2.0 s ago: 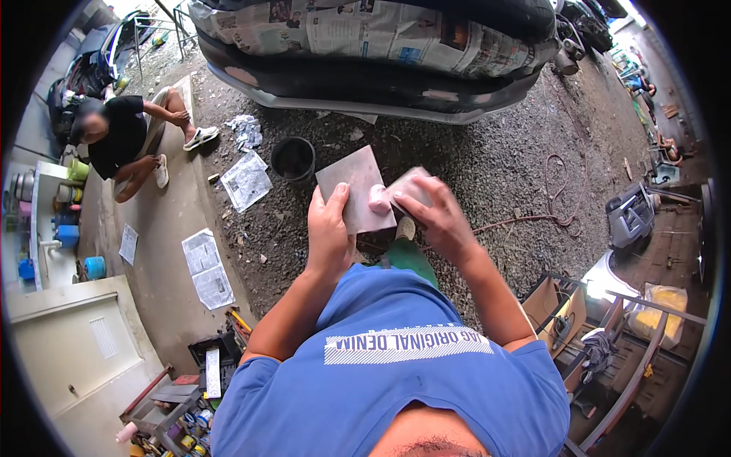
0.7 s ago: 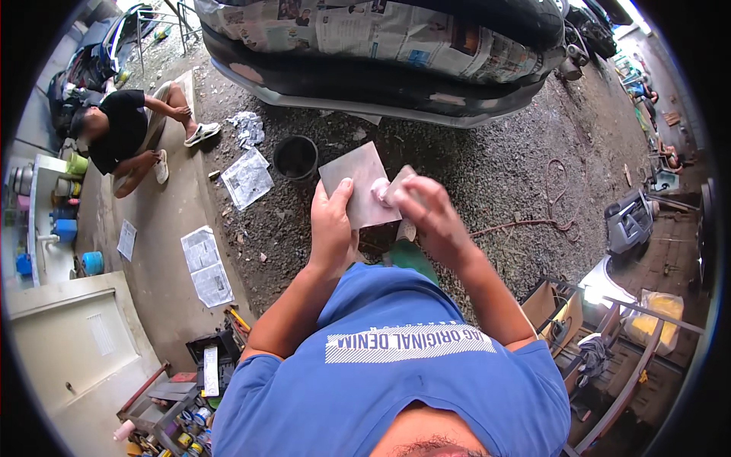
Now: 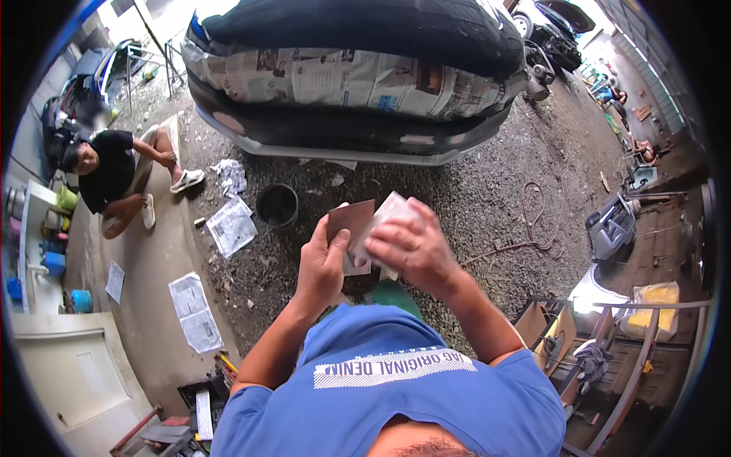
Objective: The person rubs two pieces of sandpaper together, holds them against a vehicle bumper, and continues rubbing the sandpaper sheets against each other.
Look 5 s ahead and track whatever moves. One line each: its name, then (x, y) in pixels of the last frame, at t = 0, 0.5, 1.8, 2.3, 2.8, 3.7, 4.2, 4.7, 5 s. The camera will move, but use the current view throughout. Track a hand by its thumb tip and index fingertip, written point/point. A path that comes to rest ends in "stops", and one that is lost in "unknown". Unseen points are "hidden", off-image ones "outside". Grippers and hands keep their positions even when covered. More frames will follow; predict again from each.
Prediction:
square metal plate with a blob of pink filler: (351, 234) (337, 216) (330, 220) (334, 231) (350, 233) (358, 240) (353, 227) (365, 237) (347, 217)
thin square metal filler spreader: (383, 228) (380, 255) (379, 258) (385, 233) (380, 235) (417, 227) (411, 239) (422, 219) (376, 262)
left hand: (343, 230)/(343, 212) (330, 219)/(327, 205) (321, 214)/(317, 199) (324, 225)/(326, 213) (344, 229)/(342, 204) (346, 227)/(351, 217) (337, 219)/(343, 212) (357, 227)/(363, 215) (340, 223)/(338, 215)
right hand: (384, 259)/(372, 252) (386, 282)/(371, 267) (381, 288)/(369, 276) (390, 258)/(374, 246) (382, 264)/(369, 256) (416, 243)/(416, 218) (410, 263)/(416, 244) (421, 239)/(409, 224) (382, 287)/(370, 277)

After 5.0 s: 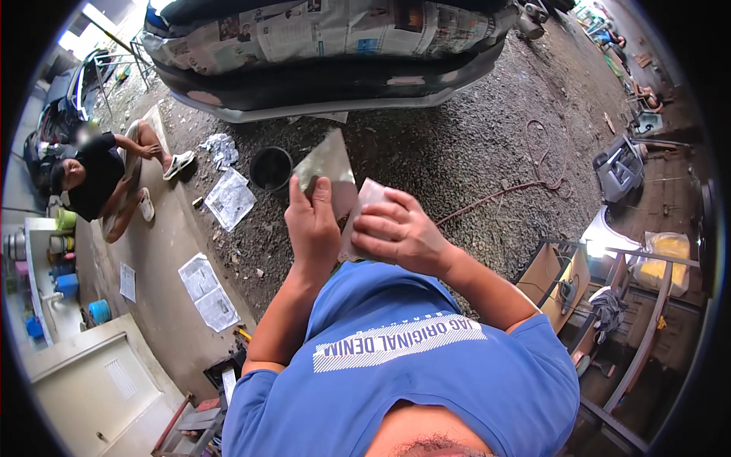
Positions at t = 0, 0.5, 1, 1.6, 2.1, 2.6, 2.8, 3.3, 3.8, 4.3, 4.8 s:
square metal plate with a blob of pink filler: (327, 173) (340, 189) (310, 157) (375, 120) (420, 208) (448, 235) stops
thin square metal filler spreader: (367, 217) (391, 191) (402, 168) (484, 160) (523, 131) (465, 85) (459, 83) stops
left hand: (319, 180)/(317, 172) (324, 180)/(329, 170) (311, 167)/(297, 148) (365, 120)/(353, 104) (421, 202)/(415, 203) (446, 229)/(447, 231) stops
right hand: (377, 244)/(362, 235) (400, 217)/(388, 202) (397, 204)/(378, 187) (500, 163)/(479, 145) (541, 130)/(520, 122) (460, 95)/(463, 81) (456, 89)/(456, 74) stops

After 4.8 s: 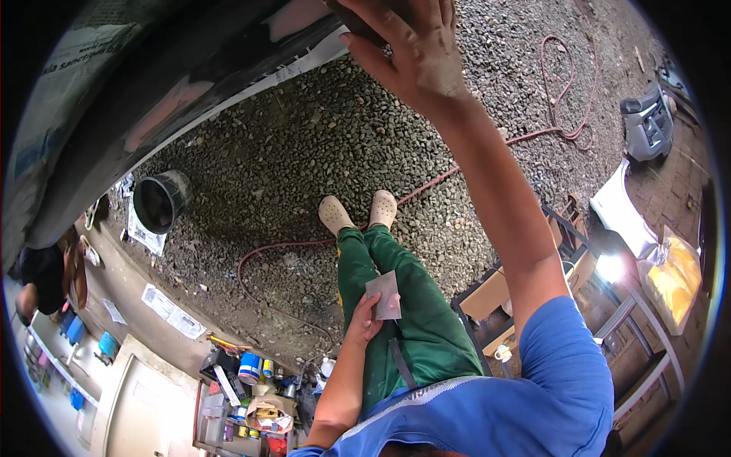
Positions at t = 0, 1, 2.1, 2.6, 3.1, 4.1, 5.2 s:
square metal plate with a blob of pink filler: (384, 296) (380, 296) (380, 298) (381, 297) (381, 298) (380, 298) (398, 311)
thin square metal filler spreader: (365, 15) (369, 14) (370, 29) (367, 20) (373, 30) (386, 24) (527, 314)
left hand: (380, 293)/(386, 285) (376, 293)/(383, 286) (376, 294)/(382, 286) (377, 294)/(383, 286) (376, 295)/(382, 286) (375, 295)/(382, 288) (382, 318)/(378, 287)
right hand: (358, 32)/outside (356, 19)/outside (360, 46)/(339, 17) (350, 21)/outside (359, 40)/(344, 11) (371, 23)/outside (516, 347)/(527, 294)

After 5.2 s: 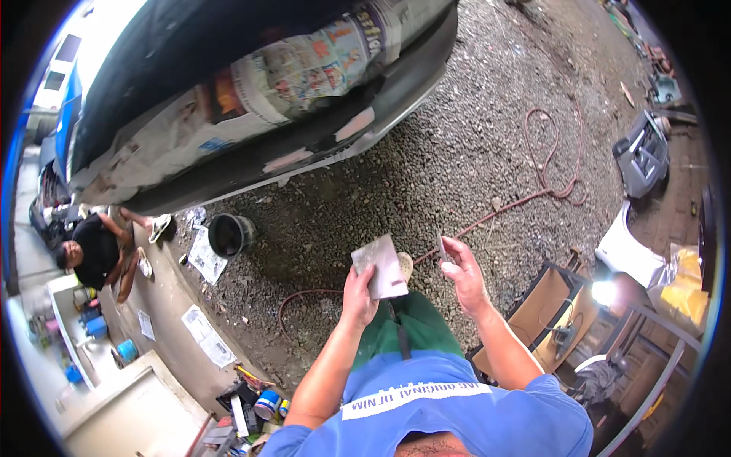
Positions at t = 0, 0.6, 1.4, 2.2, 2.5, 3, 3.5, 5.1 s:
square metal plate with a blob of pink filler: (380, 267) (307, 308) (150, 369) (90, 344) (137, 319) (209, 291) (219, 288) (219, 289)
thin square metal filler spreader: (443, 251) (391, 282) (150, 325) (100, 317) (94, 274) (120, 228) (135, 212) (128, 213)
left hand: (370, 266)/(370, 255) (291, 310)/(290, 291) (148, 377)/(150, 369) (92, 350)/(94, 355) (136, 328)/(142, 326) (207, 296)/(212, 291) (217, 295)/(224, 290) (217, 296)/(224, 291)
right hand: (441, 271)/(442, 242) (403, 311)/(383, 291) (147, 330)/(147, 314) (102, 317)/(99, 315) (83, 265)/(92, 267) (115, 224)/(126, 232) (131, 208)/(140, 214) (126, 210)/(135, 214)

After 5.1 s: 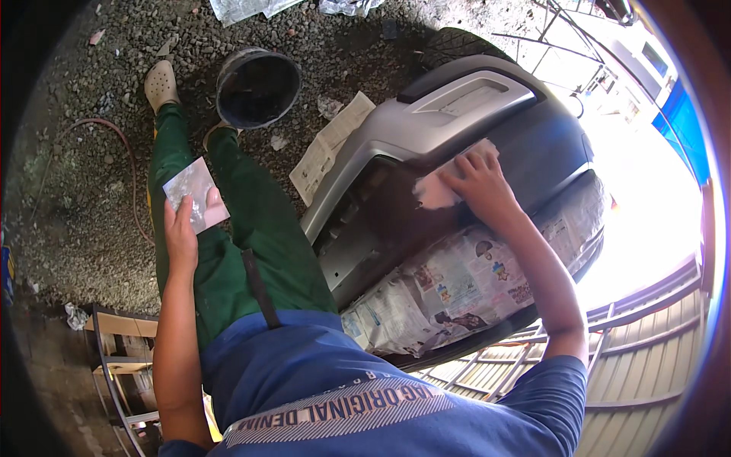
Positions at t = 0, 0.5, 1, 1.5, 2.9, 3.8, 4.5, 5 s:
square metal plate with a blob of pink filler: (196, 197) (335, 200) (308, 188) (249, 152) (206, 184) stops
thin square metal filler spreader: (467, 163) (408, 214) (405, 210) (430, 209) (484, 151) stops
left hand: (184, 197)/(185, 187) (314, 190)/(320, 177) (299, 199)/(294, 176) (239, 164)/(235, 147) (193, 181)/(192, 174) stops
right hand: (468, 187)/(447, 174) (422, 259)/(399, 232) (402, 249)/(381, 226) (450, 235)/(420, 213) (493, 171)/(472, 160) (499, 160)/(485, 150) (500, 165)/(484, 154) (495, 171)/(477, 158)

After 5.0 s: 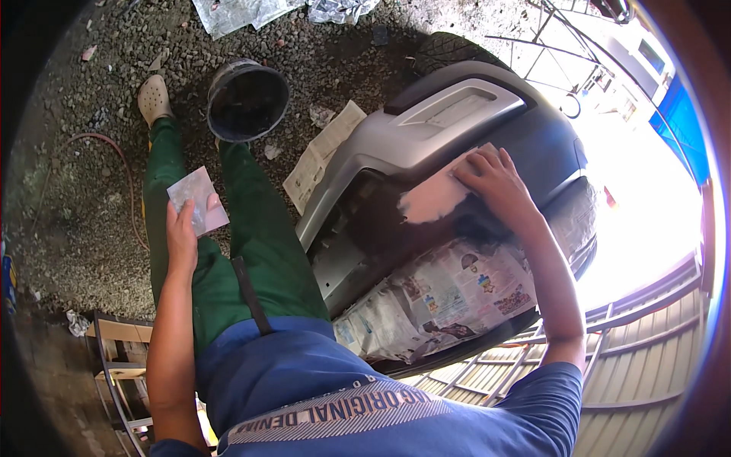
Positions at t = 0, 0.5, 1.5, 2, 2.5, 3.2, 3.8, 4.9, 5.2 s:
square metal plate with a blob of pink filler: (198, 202) (199, 204) (197, 205) (196, 207) (196, 209) (197, 209) (345, 313) outside outside
thin square metal filler spreader: (475, 163) (474, 173) (473, 193) (440, 186) (436, 196) (440, 207) (396, 375) (411, 439) (403, 411)
left hand: (186, 200)/(186, 191) (187, 202)/(185, 192) (187, 203)/(186, 195) (185, 205)/(183, 196) (186, 206)/(183, 196) (185, 206)/(186, 198) (339, 317)/(341, 277) outside outside
right hand: (481, 184)/(463, 171) (478, 192)/(464, 182) (473, 211)/(456, 198) (445, 203)/(428, 188) (442, 223)/(424, 207) (440, 233)/(424, 218) (363, 385)/(404, 401) (369, 447)/outside (402, 419)/(416, 396)

